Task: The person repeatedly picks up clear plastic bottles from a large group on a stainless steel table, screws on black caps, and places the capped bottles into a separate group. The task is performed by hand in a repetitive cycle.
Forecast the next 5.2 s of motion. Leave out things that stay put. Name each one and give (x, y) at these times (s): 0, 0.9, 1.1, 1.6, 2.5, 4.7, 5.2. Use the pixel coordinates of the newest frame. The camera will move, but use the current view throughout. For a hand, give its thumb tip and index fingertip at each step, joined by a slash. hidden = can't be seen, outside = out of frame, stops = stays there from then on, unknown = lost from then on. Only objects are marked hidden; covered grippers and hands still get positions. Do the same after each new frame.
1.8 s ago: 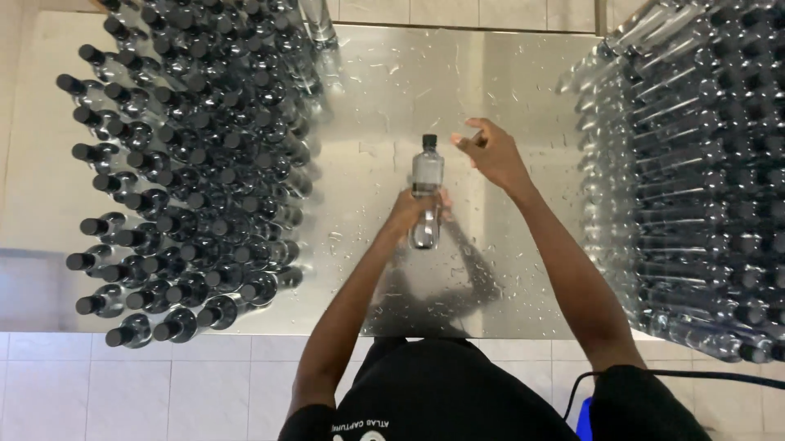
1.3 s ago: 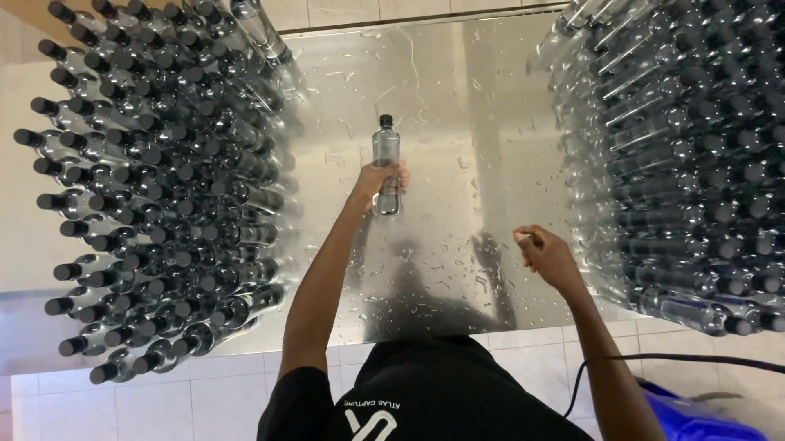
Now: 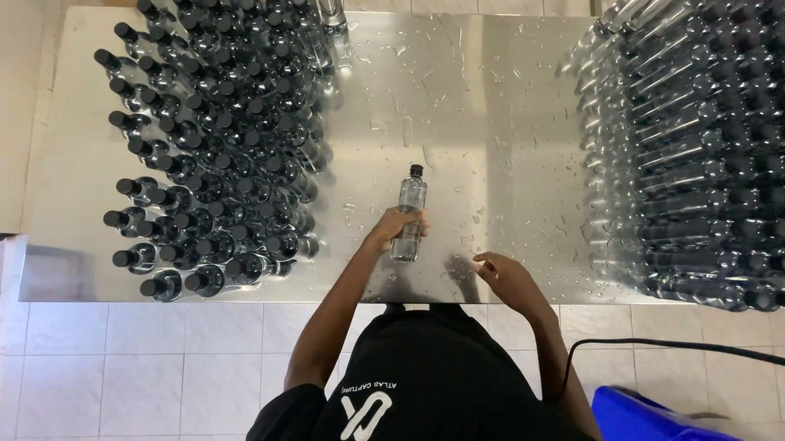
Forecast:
clear plastic bottle with black cap: (410, 214) (432, 243) (442, 245) (461, 273) (491, 205) hidden hidden
left hand: (423, 214)/(422, 214) (442, 272)/(440, 244) (444, 270)/(443, 239) (470, 301)/(477, 284) (482, 215)/(497, 195) (491, 143)/(471, 109) (445, 262)/(440, 252)
right hand: (475, 265)/(473, 259) (479, 232)/(483, 216) (487, 227)/(500, 247) (495, 273)/(514, 244) (533, 197)/(525, 209) (666, 22)/outside (659, 16)/outside

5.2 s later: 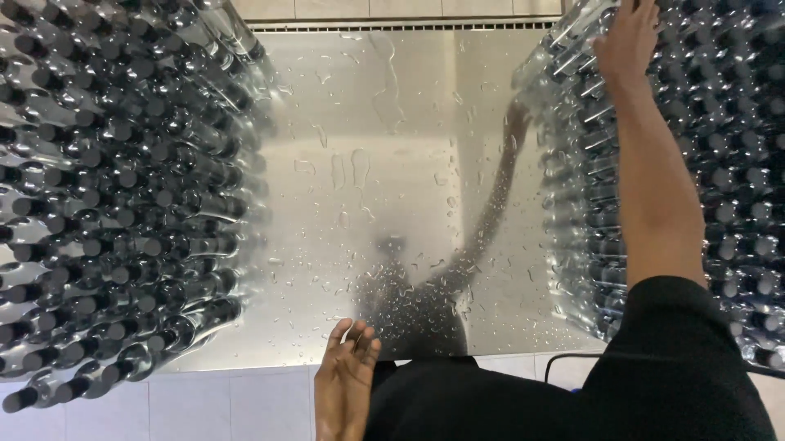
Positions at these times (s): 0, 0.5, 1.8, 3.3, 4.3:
clear plastic bottle with black cap: hidden hidden (337, 298) (356, 308) (379, 304)
left hand: (347, 339)/(346, 323) (332, 343)/(333, 327) (362, 318)/(355, 280) (369, 339)/(362, 309) (372, 325)/(380, 294)
right hand: (598, 32)/outside (545, 57)/(586, 6) (320, 274)/(326, 255) (397, 289)/(391, 268) (434, 289)/(449, 320)

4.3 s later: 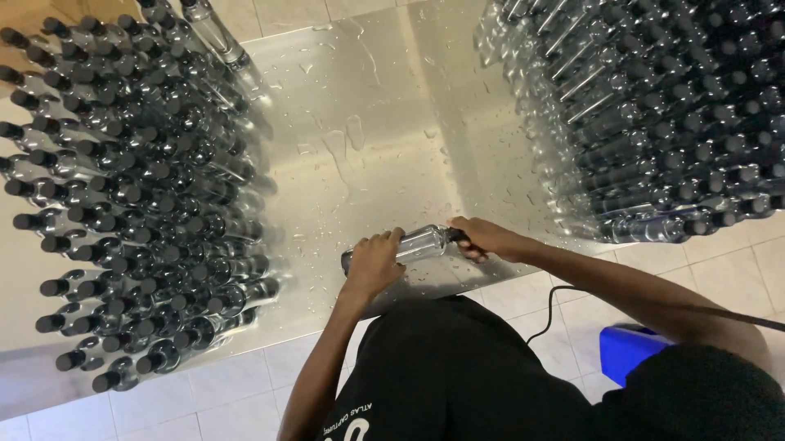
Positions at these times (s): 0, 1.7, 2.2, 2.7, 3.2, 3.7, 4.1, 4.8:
clear plastic bottle with black cap: (402, 247) (521, 55) hidden hidden hidden hidden hidden hidden
clear plastic bottle with black cap: hidden hidden hidden hidden (208, 168) (288, 216) (377, 232) (386, 230)
left hand: (400, 268)/(401, 241) (441, 198)/(416, 163) (394, 260)/(361, 238) (398, 273)/(371, 248) (363, 295)/(335, 274) (330, 248)/(270, 232) (386, 224)/(385, 225) (397, 226)/(395, 222)
right hand: (448, 222)/(468, 246) (528, 30)/(537, 28) unknown

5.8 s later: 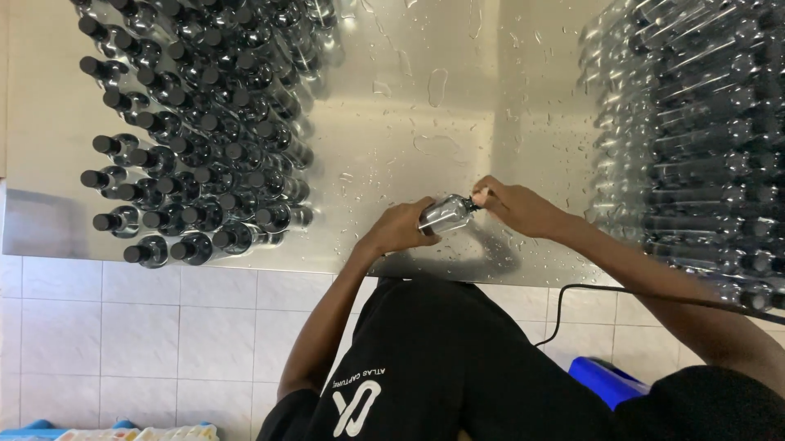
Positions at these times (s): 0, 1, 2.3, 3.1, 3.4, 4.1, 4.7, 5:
clear plastic bottle with black cap: (434, 220) (449, 275) (665, 57) hidden hidden hidden hidden hidden
clear plastic bottle with black cap: (280, 141) (280, 141) (280, 141) (280, 141) (280, 141) (342, 196) (415, 211) (419, 209)
left hand: (439, 242)/(438, 211) (453, 301)/(474, 284) (469, 225)/(455, 192) (432, 243)/(415, 213) (400, 245)/(378, 215) (378, 221)/(319, 189) (429, 208)/(427, 206) (434, 205)/(432, 206)
right hand: (476, 196)/(487, 209) (507, 255)/(510, 250) (692, 30)/(710, 23) (643, 22)/outside (364, 136)/(354, 106) (344, 189)/(343, 169) (487, 177)/(480, 177) (509, 212)/(498, 211)

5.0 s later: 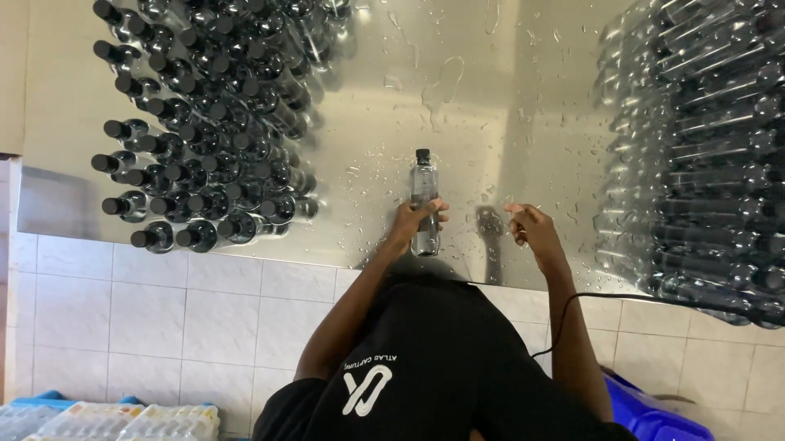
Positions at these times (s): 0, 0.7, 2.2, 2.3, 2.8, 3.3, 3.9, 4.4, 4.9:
clear plastic bottle with black cap: (424, 203) (433, 216) (485, 224) (493, 214) (632, 126) (697, 78) hidden hidden hidden
clear plastic bottle with black cap: hidden hidden hidden hidden hidden hidden hidden (272, 172) (303, 178)
left hand: (440, 200)/(438, 201) (444, 237)/(443, 218) (489, 220)/(503, 214) (492, 211)/(508, 204) (544, 188)/(547, 139) (466, 225)/(461, 189) (431, 228)/(419, 207) (383, 241)/(360, 212) (363, 233)/(322, 210)
right hand: (515, 211)/(505, 209) (473, 190)/(474, 170) (517, 237)/(530, 252) (534, 224)/(536, 237) (662, 113)/(670, 112) (728, 58)/(748, 51) (592, 63)/(609, 45) (263, 148)/(271, 139) (312, 188)/(307, 169)

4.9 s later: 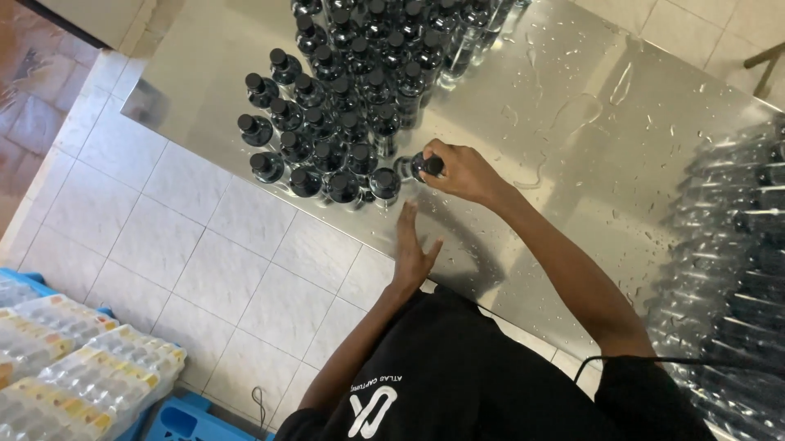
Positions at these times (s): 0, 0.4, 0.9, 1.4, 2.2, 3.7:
clear plastic bottle with black cap: (417, 168) (517, 231) (520, 232) (537, 232) (522, 253) (551, 268)
left hand: (443, 239)/(416, 203) (521, 258)/(514, 224) (536, 240)/(529, 235) (556, 247)/(548, 243) (526, 280)/(528, 251) (551, 270)/(567, 266)
right hand: (425, 180)/(427, 161) (540, 210)/(544, 192) (606, 272)/(599, 273) (607, 254)/(600, 253) (577, 238)/(587, 267) (591, 284)/(592, 307)

